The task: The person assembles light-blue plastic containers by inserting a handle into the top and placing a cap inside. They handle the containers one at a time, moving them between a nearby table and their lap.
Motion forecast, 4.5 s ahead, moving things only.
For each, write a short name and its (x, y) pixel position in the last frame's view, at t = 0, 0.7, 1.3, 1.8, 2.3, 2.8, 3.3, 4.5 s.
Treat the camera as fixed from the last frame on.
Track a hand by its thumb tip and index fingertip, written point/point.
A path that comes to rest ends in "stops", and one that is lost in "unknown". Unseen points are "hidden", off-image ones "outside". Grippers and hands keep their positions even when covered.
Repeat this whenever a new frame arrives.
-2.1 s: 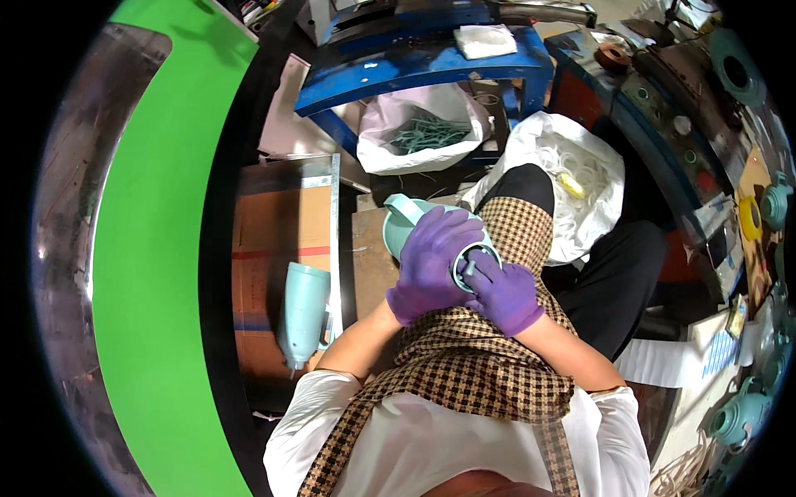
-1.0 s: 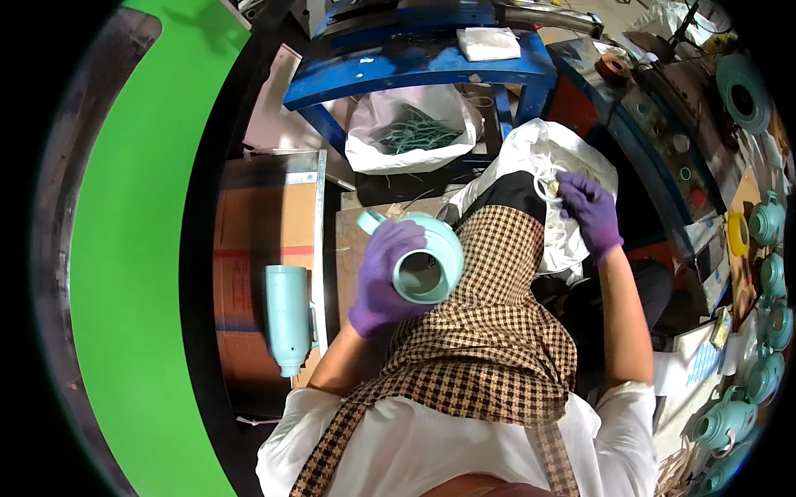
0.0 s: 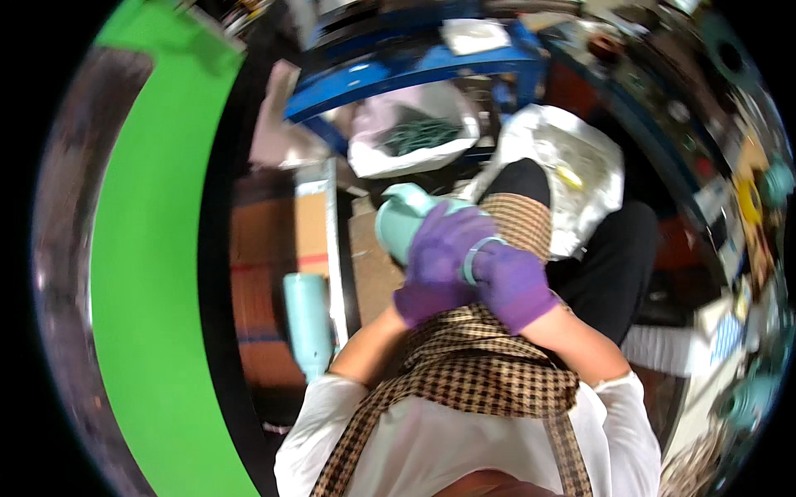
light-blue thermos shell: (420, 226) (513, 192) (536, 208) (536, 211) (487, 213) (303, 140) outside outside
light-blue thermos shell: hidden outside outside outside outside outside (539, 278) (517, 165)
small blue-and-white sticker: hidden hidden (702, 303) (560, 162) (525, 159) hidden hidden hidden
left hand: (486, 269)/(490, 229) (486, 300)/(508, 295) (485, 302)/(508, 315) (499, 326)/(527, 333) (448, 328)/(418, 255) (310, 257)/(268, 227) outside (485, 40)/(472, 27)
right hand: (479, 279)/(476, 274) (687, 323)/(692, 321) (705, 309)/(707, 306) (559, 151)/(566, 163) (539, 130)/(545, 116) (458, 54)/(456, 36) (599, 298)/(620, 281) (636, 215)/(621, 199)

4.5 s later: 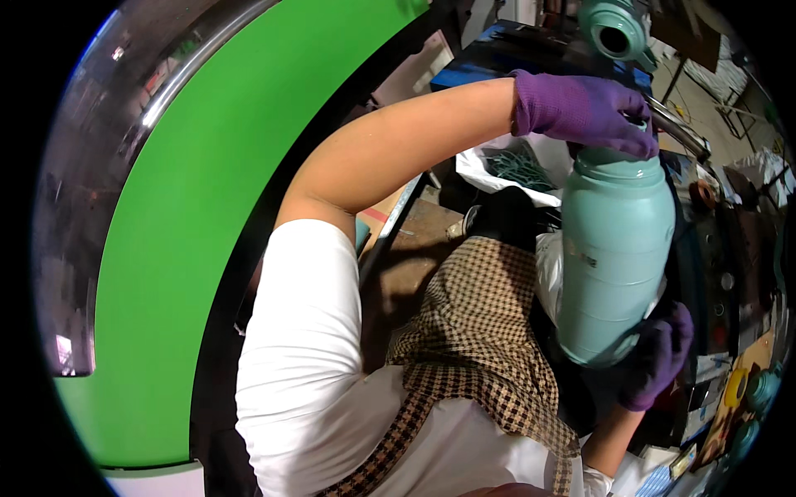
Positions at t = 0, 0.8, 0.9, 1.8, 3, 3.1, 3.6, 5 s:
light-blue thermos shell: (613, 248) (609, 162) (626, 155) hidden (789, 262) stops
light-blue thermos shell: hidden hidden (779, 293) (635, 403) (564, 282) (565, 281) (622, 344) (617, 346)
beige curved carry handle: hidden hidden hidden hidden hidden outside (765, 357) (726, 292)
left hand: (654, 158)/(644, 136) (520, 192)/(514, 155) (538, 180)/(532, 143) unknown
right hand: (660, 335)/(656, 318) (761, 287)/(766, 289) (730, 315)/(741, 326) (608, 425)/(622, 435) outside outside (691, 422)/(700, 408) (689, 308)/(686, 272)

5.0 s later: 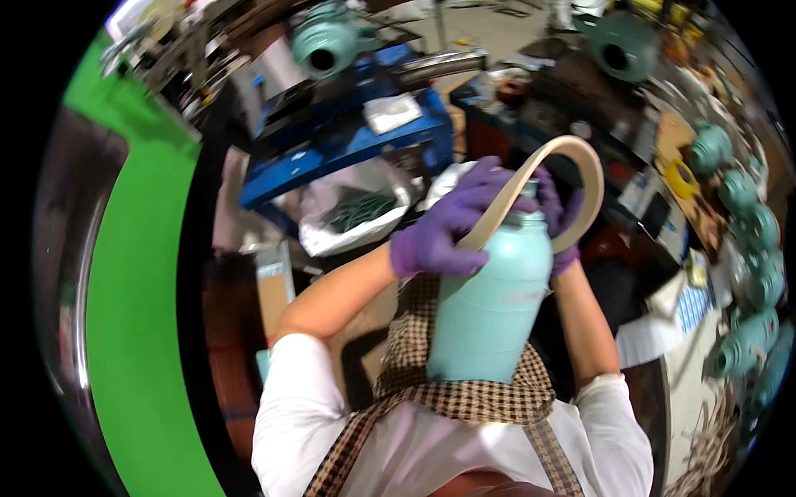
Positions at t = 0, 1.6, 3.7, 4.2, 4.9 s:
light-blue thermos shell: hidden (288, 359) (269, 376) (263, 327) (370, 285)
left hand: (485, 262)/(515, 218) (463, 351)/(458, 347) (251, 399)/(245, 396) (297, 314)/(272, 295) (438, 306)/(424, 277)
right hand: (550, 191)/(526, 167) (690, 324)/(700, 308) (568, 233)/(582, 213) (506, 275)/(501, 250) (426, 337)/(415, 313)

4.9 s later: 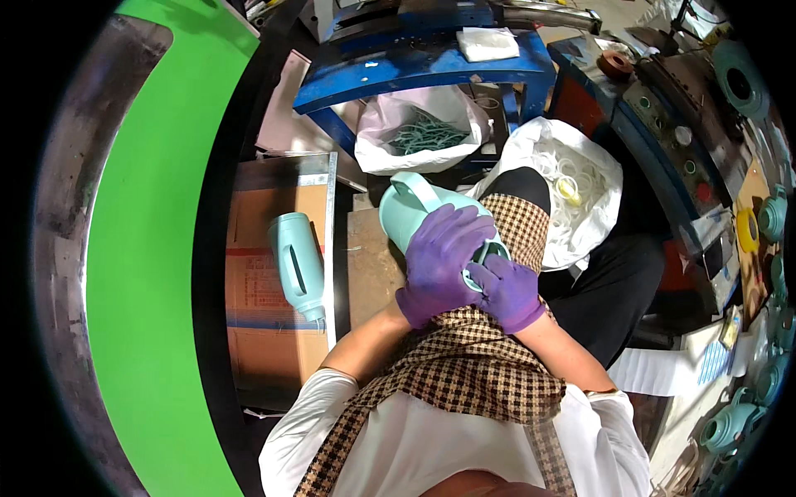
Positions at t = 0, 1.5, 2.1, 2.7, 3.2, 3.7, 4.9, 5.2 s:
light-blue thermos shell: (429, 224) (437, 213) (434, 216) (433, 216) (451, 211) (447, 187) (359, 184) (422, 238)
yellow-handled trimming knife: (568, 189) (568, 189) (570, 182) (567, 262) (510, 330) (502, 309) (570, 205) (570, 205)
left hand: (496, 267)/(492, 231) (483, 260)/(462, 220) (482, 258)/(459, 218) (489, 258)/(470, 222) (497, 273)/(493, 257) (498, 266)/(483, 233) (374, 229)/(297, 180) (454, 263)/(433, 219)
right hand: (469, 293)/(467, 266) (575, 197)/(577, 186) (567, 189)/(580, 174) (570, 270)/(571, 255) (493, 305)/(491, 326) (477, 292)/(480, 302) (567, 198)/(570, 190) (520, 252)/(526, 242)

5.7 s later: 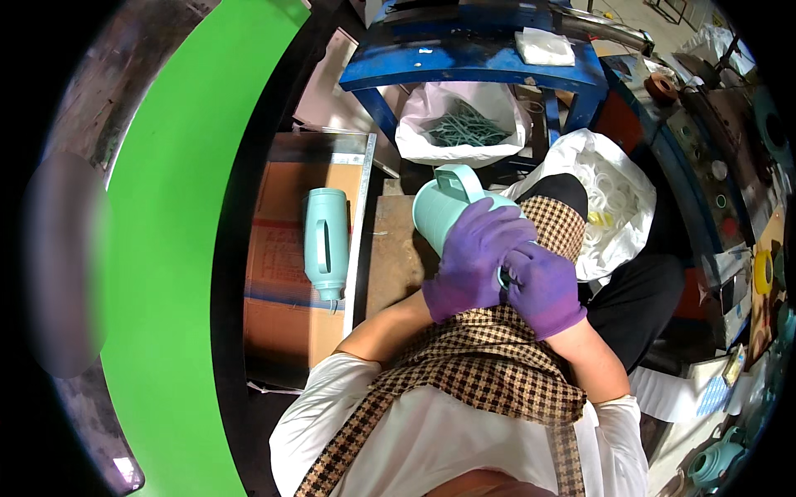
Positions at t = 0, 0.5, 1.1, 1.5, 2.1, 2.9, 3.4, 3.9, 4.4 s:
light-blue thermos shell: outside outside outside outside outside outside (575, 311) (597, 271) (541, 181)
light-blue thermos shell: (458, 217) (507, 220) (576, 226) (565, 225) (579, 224) (367, 106) outside outside outside
small blue-and-white sticker: hidden hidden (708, 380) (706, 308) (595, 179) hidden hidden hidden hidden
left hand: (519, 263)/(528, 232) (538, 272)/(547, 241) (518, 335)/(534, 340) (510, 322)/(533, 331) (510, 339)/(540, 352) (336, 212)/(307, 173) outside (674, 232)/(699, 180) (443, 98)/(443, 83)
right hand: (515, 276)/(506, 264) (512, 306)/(505, 278) (704, 382)/(706, 383) (710, 317)/(713, 311) (606, 166)/(636, 147) (512, 44)/(519, 30) (604, 350)/(628, 328) (635, 252)/(681, 194) unknown

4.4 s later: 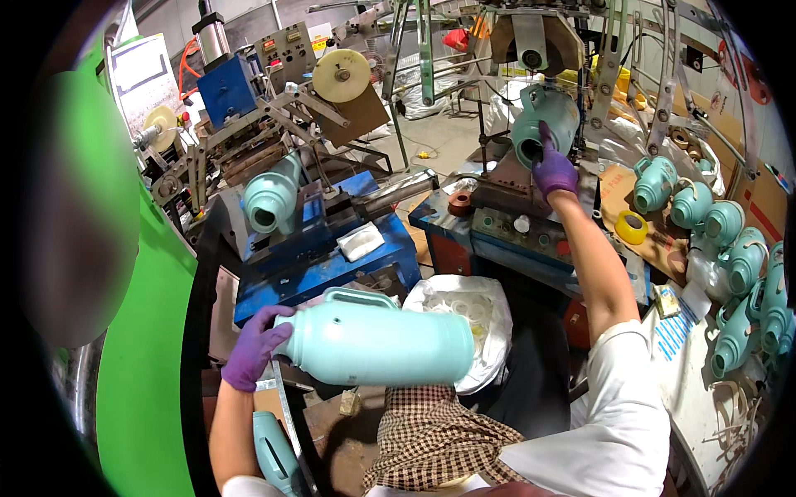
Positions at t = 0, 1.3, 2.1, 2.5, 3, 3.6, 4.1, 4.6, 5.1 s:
light-blue thermos shell: (376, 344) (545, 131) stops
light-blue thermos shell: (546, 127) (537, 339) (464, 373) (461, 374) (463, 373) (452, 369) (457, 367) (461, 377) (460, 370)
beige curved carry handle: hidden hidden hidden (748, 393) hidden (453, 220) (465, 209) (471, 233) (512, 396)
left hand: (291, 323)/(291, 312) (576, 394)/(600, 368) (451, 294)/(463, 285) (444, 305)/(450, 286) (440, 296)/(449, 286) (436, 302)/(451, 276) (431, 280)/(447, 258) (450, 328)/(462, 283) (441, 405)/(469, 385)
right hand: (530, 158)/(544, 130) (574, 365)/(575, 338) (736, 410)/(742, 425) (752, 396)/(746, 396) (748, 387)/(754, 388) (491, 286)/(481, 287) (507, 284)/(499, 271) (528, 295)/(501, 282) (494, 295)/(467, 271)

